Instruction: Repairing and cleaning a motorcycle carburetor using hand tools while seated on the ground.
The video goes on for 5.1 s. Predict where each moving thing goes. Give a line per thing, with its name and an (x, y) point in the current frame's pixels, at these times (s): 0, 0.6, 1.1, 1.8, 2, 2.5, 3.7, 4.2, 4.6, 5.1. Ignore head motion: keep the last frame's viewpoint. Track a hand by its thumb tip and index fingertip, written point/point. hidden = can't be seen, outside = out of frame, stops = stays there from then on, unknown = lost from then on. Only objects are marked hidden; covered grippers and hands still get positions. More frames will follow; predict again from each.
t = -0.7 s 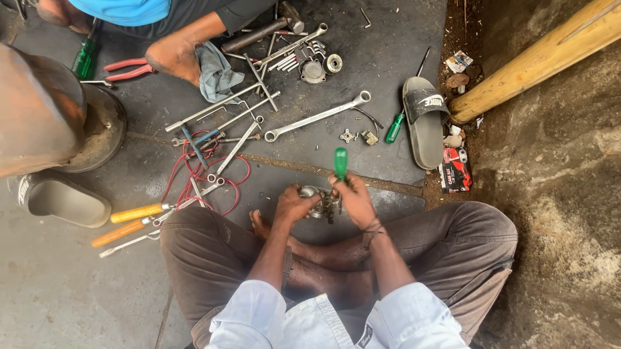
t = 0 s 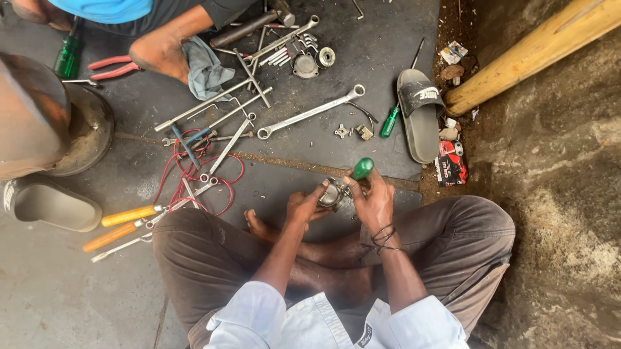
green-handled screwdriver: (359, 174) (358, 172) (352, 174) (354, 181) (350, 192) (361, 199) (362, 185) stops
left hand: (324, 181)/(316, 195) (326, 181)/(319, 195) (327, 182)/(320, 197) (322, 181)/(317, 193) (326, 180)/(317, 189) (327, 181)/(314, 185) stops
right hand: (345, 177)/(351, 170) (344, 178)/(350, 170) (340, 181)/(350, 174) (345, 189)/(355, 177) (345, 197)/(351, 184) (348, 204)/(352, 192) (347, 197)/(348, 191) (347, 196)/(353, 176) (348, 194)/(352, 182) (347, 196)/(351, 184)

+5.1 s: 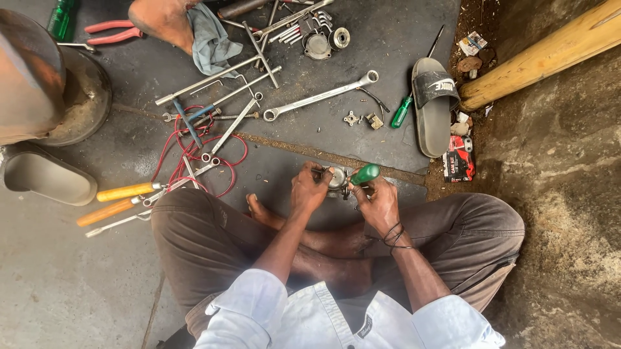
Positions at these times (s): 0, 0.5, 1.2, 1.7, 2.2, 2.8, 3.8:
green-handled screwdriver: (362, 176) (359, 179) (354, 178) (357, 175) (350, 176) (348, 181) (340, 178)
left hand: (332, 171)/(318, 169) (333, 180)/(334, 162) (340, 191)/(344, 178) (338, 189)/(340, 177) (337, 188)/(341, 176) (336, 189)/(341, 176) (336, 188)/(342, 171)
right hand: (351, 185)/(355, 173) (349, 186)/(348, 175) stops

